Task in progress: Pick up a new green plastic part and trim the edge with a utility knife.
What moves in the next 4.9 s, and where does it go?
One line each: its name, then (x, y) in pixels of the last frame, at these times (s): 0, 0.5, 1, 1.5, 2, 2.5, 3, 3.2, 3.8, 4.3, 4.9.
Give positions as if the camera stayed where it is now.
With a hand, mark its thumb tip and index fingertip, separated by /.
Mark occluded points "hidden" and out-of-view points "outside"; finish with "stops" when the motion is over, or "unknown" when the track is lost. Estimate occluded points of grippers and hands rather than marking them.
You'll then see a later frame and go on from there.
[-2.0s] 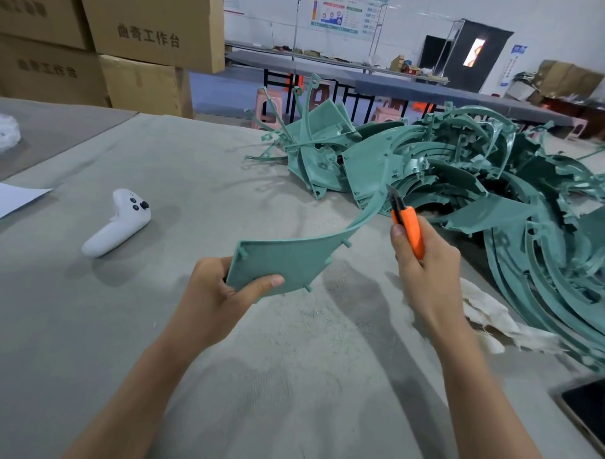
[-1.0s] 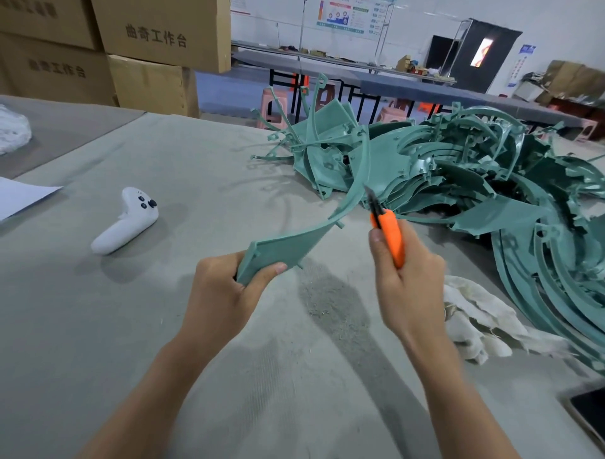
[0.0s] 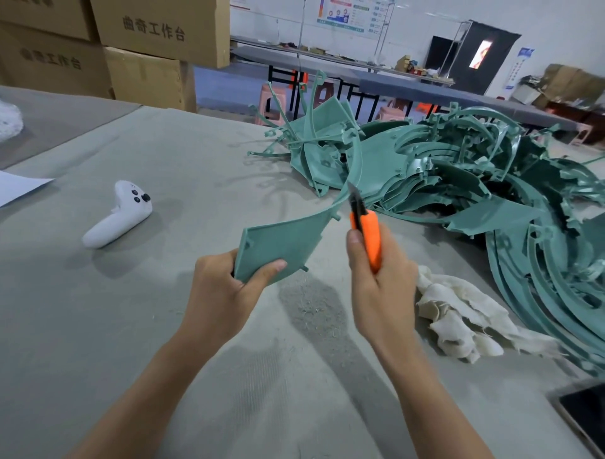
green plastic part with thin curved arm: (284, 242) (284, 242) (290, 245) (281, 244) (284, 244) (284, 244) (281, 242) (273, 240) (267, 240) (258, 239) (324, 257)
orange utility knife: (369, 238) (375, 233) (362, 240) (344, 250) (369, 239) (366, 240) (369, 234) (332, 253) (300, 266) (293, 275) (389, 273)
left hand: (281, 261)/(257, 273) (279, 260)/(262, 268) (288, 265)/(265, 279) (277, 262)/(256, 278) (278, 265)/(254, 281) (279, 262)/(247, 287) (274, 259)/(247, 280) (271, 257)/(243, 279) (269, 259)/(247, 286) (254, 251)/(241, 268) (290, 287)/(290, 220)
right hand: (348, 232)/(349, 253) (355, 225)/(354, 250) (344, 233)/(348, 260) (330, 244)/(334, 268) (353, 232)/(357, 256) (351, 233)/(356, 259) (353, 226)/(356, 254) (316, 250)/(322, 270) (281, 266)/(288, 280) (279, 274)/(285, 288) (363, 249)/(371, 255)

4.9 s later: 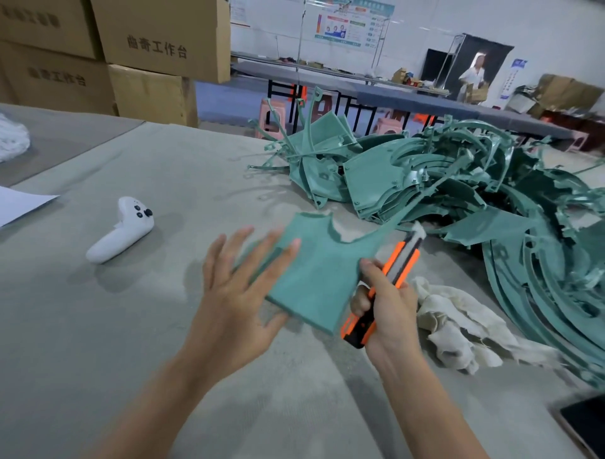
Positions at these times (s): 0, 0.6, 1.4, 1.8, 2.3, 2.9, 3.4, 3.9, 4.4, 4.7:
green plastic part with thin curved arm: (321, 270) (255, 234) (241, 228) (238, 232) (233, 227) (232, 227) (231, 225) (241, 231) (229, 235) (229, 232)
orange utility knife: (386, 285) (346, 280) (382, 262) (339, 268) (386, 258) (315, 271) (386, 259) (306, 279) (325, 277) (311, 285)
left hand: (289, 300)/(288, 235) (273, 267)/(275, 247) (259, 253)/(255, 246) (259, 258)/(257, 256) (256, 256)/(258, 252) (255, 256)/(249, 249) (253, 254)/(249, 250) (257, 259)/(257, 263) (251, 261)/(247, 264) (250, 261)/(248, 266)
right hand: (359, 262)/(368, 268) (320, 258)/(321, 275) (373, 261)/(374, 266) (333, 270)/(335, 256) (379, 260)/(383, 259) (306, 274)/(306, 287) (377, 259)/(376, 268) (300, 282)/(300, 295) (311, 276)/(313, 295) (298, 286)/(304, 265)

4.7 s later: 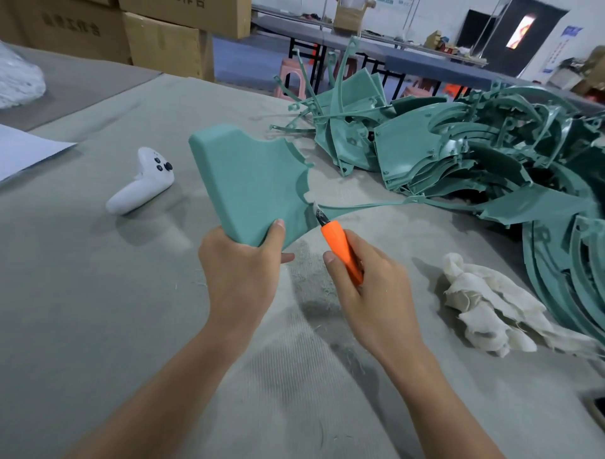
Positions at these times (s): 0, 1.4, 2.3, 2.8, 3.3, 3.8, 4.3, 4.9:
green plastic part with thin curved arm: (259, 187) (266, 186) (263, 181) (255, 178) (274, 181) (272, 182) (271, 180) (282, 184)
orange utility knife: (341, 252) (375, 237) (368, 235) (379, 230) (360, 237) (366, 233) (385, 230) (370, 232)
left hand: (279, 221)/(278, 225) (281, 216)/(283, 232) (287, 214)/(290, 219) (277, 210)/(274, 205) (288, 212)/(292, 202) (287, 214)/(295, 209) (287, 213)/(293, 211) (293, 214)/(300, 217)
right hand: (328, 252)/(334, 231) (362, 236)/(370, 213) (361, 230)/(356, 254) (371, 223)/(362, 246) (350, 231)/(348, 256) (359, 228)/(356, 256) (378, 221)/(370, 249) (361, 227)/(359, 253)

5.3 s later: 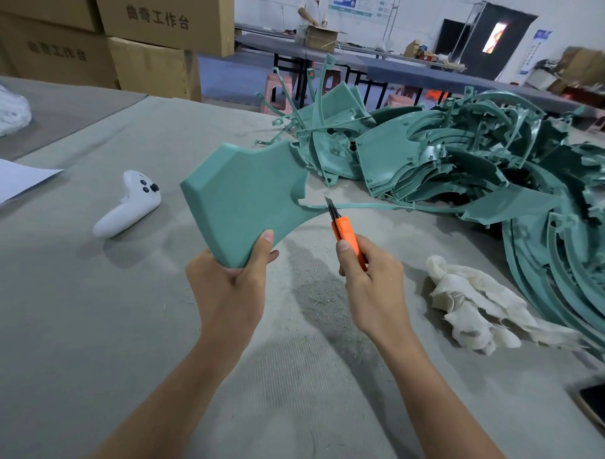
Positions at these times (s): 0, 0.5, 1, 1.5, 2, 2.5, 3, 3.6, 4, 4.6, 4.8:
green plastic part with thin curved arm: (250, 201) (232, 198) (221, 206) (245, 198) (267, 207) (269, 209) (240, 207) (234, 206) (247, 201) (238, 201) (239, 202)
orange utility knife: (348, 244) (369, 237) (364, 242) (363, 242) (368, 248) (373, 247) (409, 238) (350, 253) (332, 282) (371, 249) (333, 256)
left hand: (270, 228)/(274, 220) (255, 228)/(256, 221) (246, 231)/(237, 221) (265, 229)/(266, 227) (280, 242)/(274, 238) (282, 246)/(273, 238) (260, 235)/(252, 227) (258, 235)/(251, 227) (269, 231)/(267, 221) (260, 229)/(259, 221) (263, 230)/(263, 224)
right hand: (342, 239)/(343, 268) (363, 233)/(360, 262) (354, 235)/(350, 260) (352, 237)/(348, 257) (340, 239)/(340, 239) (343, 240)/(346, 247) (380, 228)/(377, 244) (333, 245)/(339, 265) (327, 243)/(305, 264) (366, 238)/(355, 259) (325, 248)/(321, 273)

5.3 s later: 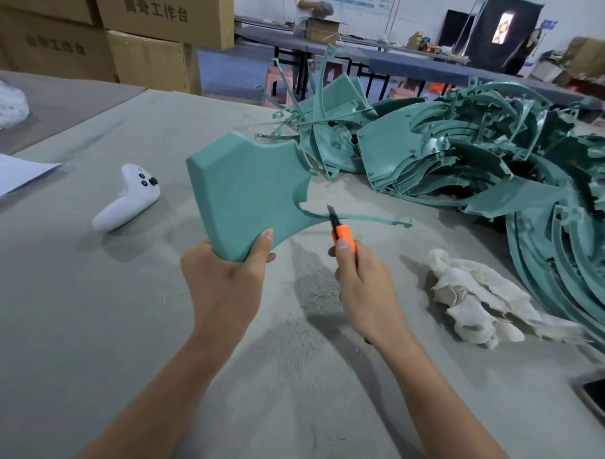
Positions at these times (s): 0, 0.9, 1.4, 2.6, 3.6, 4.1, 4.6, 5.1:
green plastic part with thin curved arm: (253, 194) (250, 193) (225, 179) (200, 177) (231, 186) (241, 191) (242, 192) (219, 186)
orange utility knife: (346, 250) (350, 258) (361, 236) (384, 263) (371, 248) (336, 239) (343, 255) (378, 231)
left hand: (267, 227)/(266, 230) (267, 224)/(272, 220) (245, 211)/(249, 203) (232, 212)/(224, 202) (253, 218)/(254, 215) (263, 221)/(266, 214) (259, 223)/(265, 221) (242, 216)/(244, 213)
right hand: (341, 236)/(331, 264) (348, 234)/(329, 260) (356, 230)/(348, 253) (381, 226)/(359, 247) (369, 221)/(350, 241) (331, 230)/(321, 254) (343, 226)/(326, 255) (374, 220)/(357, 241)

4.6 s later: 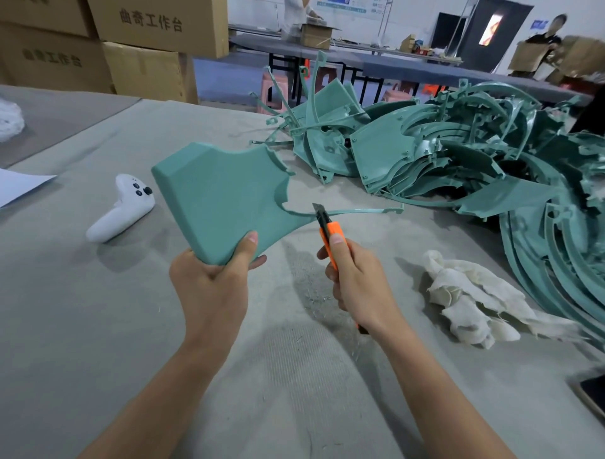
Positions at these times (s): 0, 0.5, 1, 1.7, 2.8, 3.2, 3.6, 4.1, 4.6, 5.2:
green plastic part with thin curved arm: (233, 200) (209, 195) (223, 199) (218, 221) (232, 235) (232, 227) (221, 219) (209, 214) (232, 202) (276, 209)
orange utility knife: (337, 259) (370, 234) (322, 242) (372, 232) (392, 225) (402, 222) (402, 223) (416, 223) (327, 253) (330, 280)
left hand: (251, 230)/(256, 228) (234, 224)/(234, 221) (250, 227)/(250, 219) (239, 242)/(228, 231) (246, 250)/(239, 241) (248, 244)/(240, 235) (242, 240)/(231, 231) (233, 237)/(224, 231) (254, 233)/(252, 237) (265, 240)/(251, 280)
right hand: (336, 230)/(319, 260) (366, 224)/(350, 245) (315, 235)/(310, 260) (364, 229)/(361, 253) (384, 221)/(384, 242) (390, 218)/(405, 218) (385, 219)/(409, 200) (420, 209)/(394, 219) (324, 241)/(317, 263) (324, 237)/(311, 264)

